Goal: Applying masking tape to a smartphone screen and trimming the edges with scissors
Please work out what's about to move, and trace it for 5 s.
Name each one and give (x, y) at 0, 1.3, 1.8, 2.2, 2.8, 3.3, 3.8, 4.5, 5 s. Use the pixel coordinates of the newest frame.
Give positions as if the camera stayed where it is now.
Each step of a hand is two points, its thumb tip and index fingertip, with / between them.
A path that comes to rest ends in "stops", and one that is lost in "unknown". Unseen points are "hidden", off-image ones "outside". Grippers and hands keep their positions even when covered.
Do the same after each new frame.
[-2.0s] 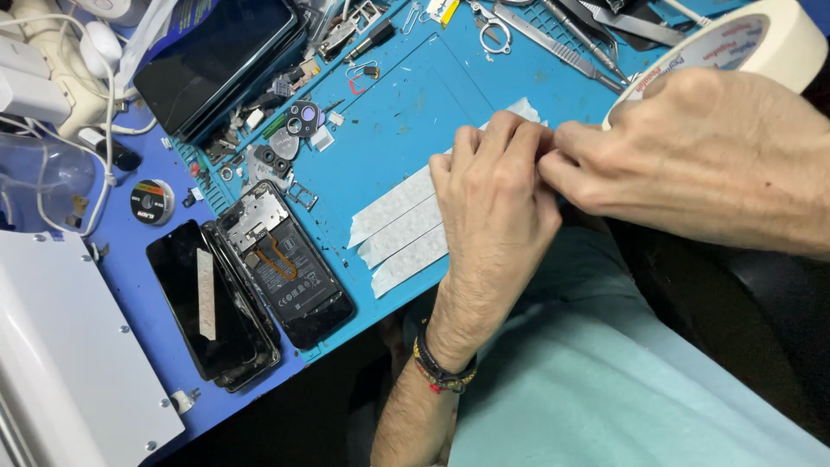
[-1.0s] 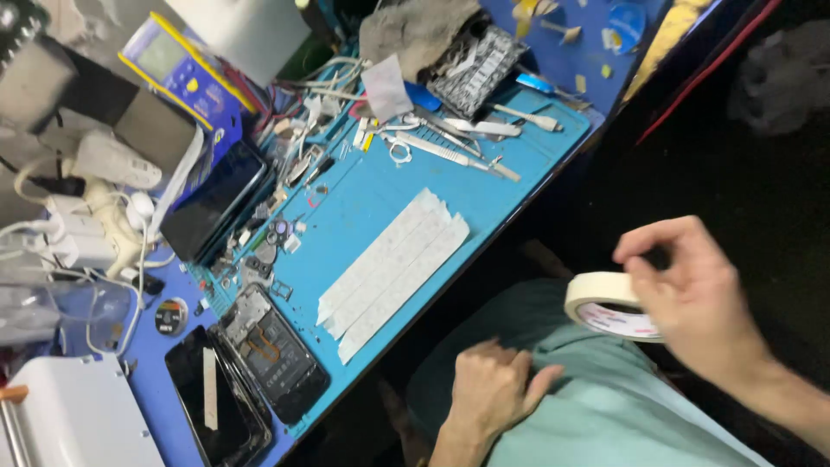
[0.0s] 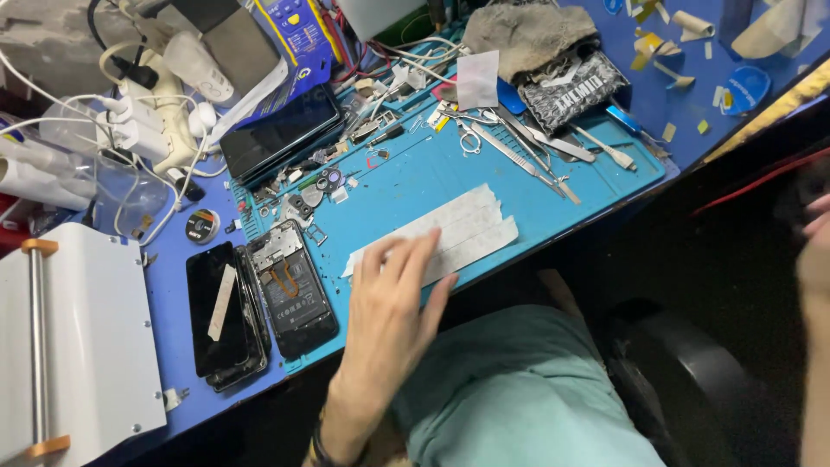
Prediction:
phone screen covered in masking tape strips: (438, 239) (385, 208) (404, 246) (397, 256) stops
small silver scissors: (464, 130) hidden (480, 116) (486, 186) (476, 204) (481, 205) (490, 199) stops
left hand: (453, 278)/(434, 231) (317, 141)/(323, 112) (376, 178)/(390, 180) (376, 199)/(402, 183) (385, 216)/(402, 208) stops
right hand: outside/(809, 209) (458, 134)/(469, 124) (468, 134)/(462, 109) (469, 221)/(479, 194) (456, 242)/(452, 204) (459, 235)/(461, 200) (475, 242)/(472, 203) (462, 235)/(468, 196) (470, 240)/(467, 208)

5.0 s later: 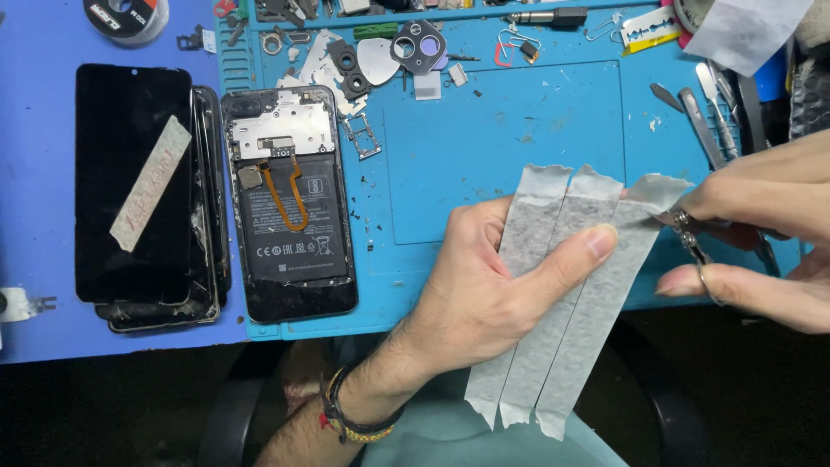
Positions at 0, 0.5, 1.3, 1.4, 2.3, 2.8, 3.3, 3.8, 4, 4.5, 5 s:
phone screen covered in masking tape strips: (564, 300) (562, 297) (564, 298) (566, 300) (575, 305) (583, 313) (577, 311) (578, 312) (576, 311) (574, 307) (566, 309)
small silver scissors: (680, 224) (680, 220) (702, 217) (716, 209) (693, 235) (699, 251) (696, 248) (696, 250) (696, 250) (700, 246) (719, 240)
left hand: (606, 236)/(621, 226) (604, 232)/(614, 232) (611, 242)/(629, 233) (611, 239)/(619, 245) (623, 250)/(625, 251) (638, 267)/(635, 265) (632, 259)/(636, 253) (636, 265)/(620, 278) (635, 266)/(625, 273) (630, 258)/(629, 264) (627, 257)/(632, 254)
right hand: (656, 295)/(656, 233) (649, 287)/(678, 224) (675, 267)/(703, 228) (695, 271)/(708, 197) (668, 306)/(727, 254) (682, 317)/(685, 269) (728, 225)/(734, 248) (685, 318)/(699, 257) (686, 318)/(676, 252) (684, 312)/(673, 252) (703, 311)/(696, 245)

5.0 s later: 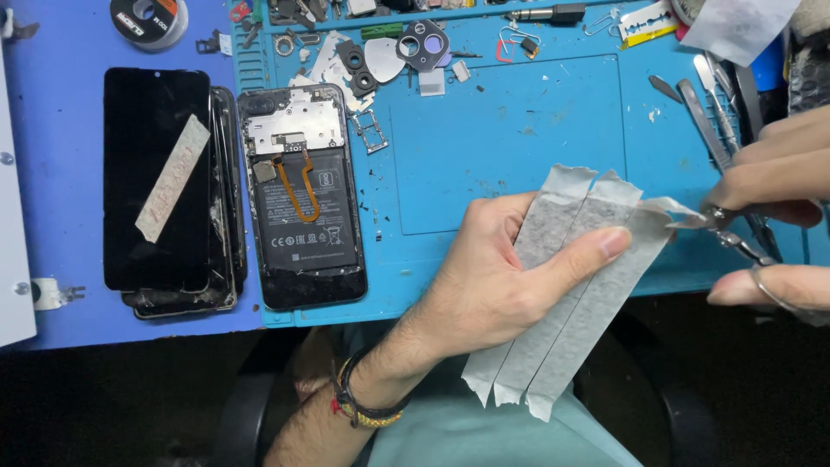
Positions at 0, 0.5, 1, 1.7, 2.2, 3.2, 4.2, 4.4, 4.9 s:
small silver scissors: (720, 230) (710, 236) (710, 221) (719, 235) (713, 230) (712, 226) (680, 179) stops
small scrap of masking tape: hidden hidden hidden hidden hidden hidden (660, 193) (659, 191) (681, 204)
left hand: (620, 238)/(627, 236) (622, 248)/(588, 276) (618, 238)/(620, 243) (619, 249)/(613, 265) (621, 248)/(617, 261) (620, 251)/(629, 245) (629, 249)/(632, 247) (627, 249)/(630, 244) (597, 202)/(572, 132)
right hand: (705, 300)/(698, 235) (696, 309)/(707, 270) (697, 281)/(697, 234) (710, 306)/(703, 241) (700, 297)/(688, 236) (705, 283)/(687, 224) (694, 145)/(657, 87) (642, 197)/(642, 192) (701, 216)/(679, 194)

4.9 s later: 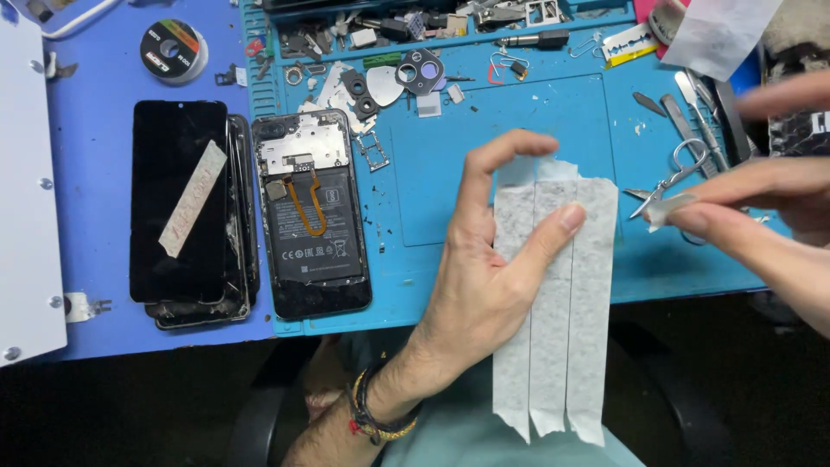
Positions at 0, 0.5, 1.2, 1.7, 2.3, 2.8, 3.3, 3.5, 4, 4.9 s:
phone screen covered in masking tape strips: (552, 298) (555, 307) (548, 311) (543, 314) (552, 322) (567, 332) (561, 322) (556, 322) (550, 312) (557, 301)
small silver scissors: (664, 191) (664, 191) (664, 191) (664, 191) (664, 191) (664, 191) (664, 191) (664, 191) (672, 212) (731, 221)
small scrap of masking tape: (664, 210) (610, 216) (620, 222) hidden hidden hidden hidden hidden hidden hidden
left hand: (572, 209)/(547, 147) (600, 219)/(596, 221) (601, 232)/(607, 202) (597, 228)/(601, 214) (585, 231)/(516, 121) (613, 256)/(559, 148) (604, 245)/(597, 229) (594, 245)/(592, 239) (588, 236)/(587, 235) (605, 236)/(606, 230)
right hand: (683, 220)/(662, 200) (621, 229)/(627, 215) (646, 213)/(643, 211) (666, 224)/(604, 214) (823, 340)/(825, 312) unknown

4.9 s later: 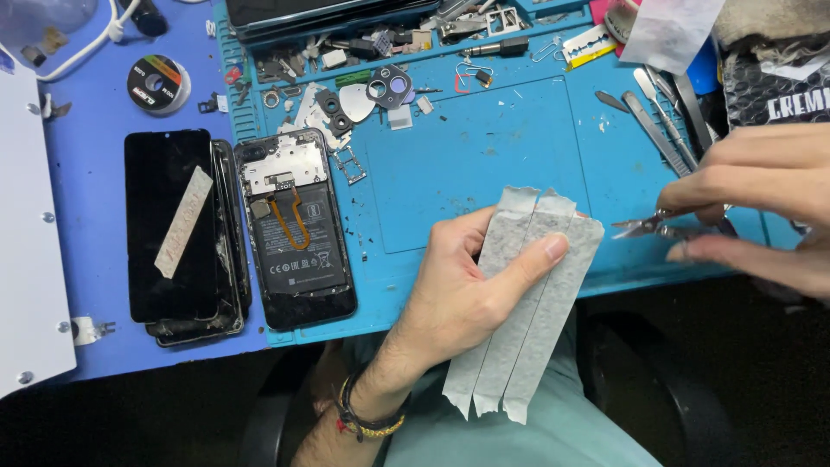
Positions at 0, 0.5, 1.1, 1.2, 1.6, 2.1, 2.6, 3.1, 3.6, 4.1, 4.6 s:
phone screen covered in masking tape strips: (521, 305) (528, 310) (524, 310) (522, 309) (521, 310) (518, 312) (517, 313) (523, 309) (519, 313) (512, 320) (513, 326)
small silver scissors: (659, 226) (617, 234) (615, 232) (617, 231) (601, 229) (594, 232) (591, 235) (607, 224) (604, 235) (585, 234) (582, 241)
left hand: (561, 241)/(566, 234) (573, 261)/(577, 245) (570, 259)/(574, 246) (569, 258)/(573, 242) (566, 258)/(566, 250) (568, 260)/(572, 249) (568, 263)/(576, 247) (571, 263)/(575, 256) (570, 265)/(570, 265) (570, 268)/(570, 265) (575, 282)/(576, 279)
right hand: (673, 260)/(660, 208) (645, 266)/(621, 213) (635, 268)/(631, 224) (635, 259)/(635, 225) (618, 267)/(611, 220) (610, 272)/(616, 229) (606, 277)/(609, 231) (621, 262)/(617, 223) (620, 280)/(614, 233) (594, 272)/(600, 231) (591, 285)/(616, 235)

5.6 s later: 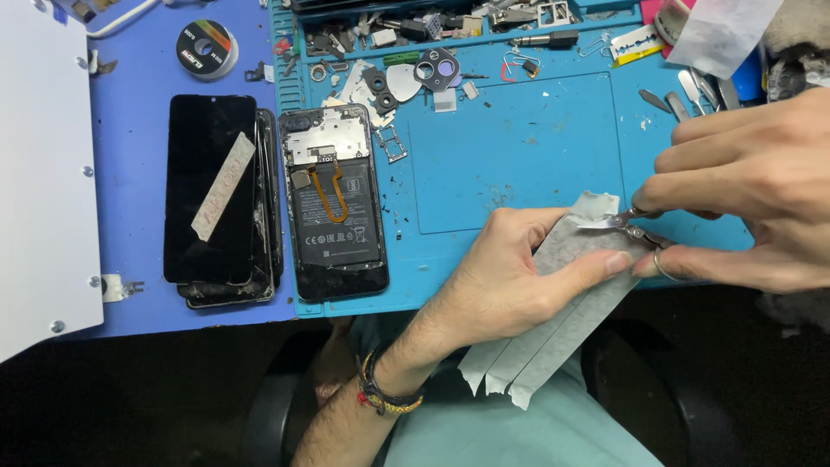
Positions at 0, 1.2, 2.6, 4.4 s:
phone screen covered in masking tape strips: (554, 304) (556, 306) (562, 317) (592, 324)
small silver scissors: (625, 223) hidden (652, 181) (652, 181)
small scrap of masking tape: (597, 205) (599, 208) (559, 144) (814, 378)
left hand: (623, 257)/(613, 263) (623, 263)/(582, 282) (631, 278)/(630, 270) (658, 249)/(643, 240)
right hand: (637, 267)/(652, 223) (637, 206)/(594, 166) (577, 132)/(552, 126) (803, 382)/(775, 355)

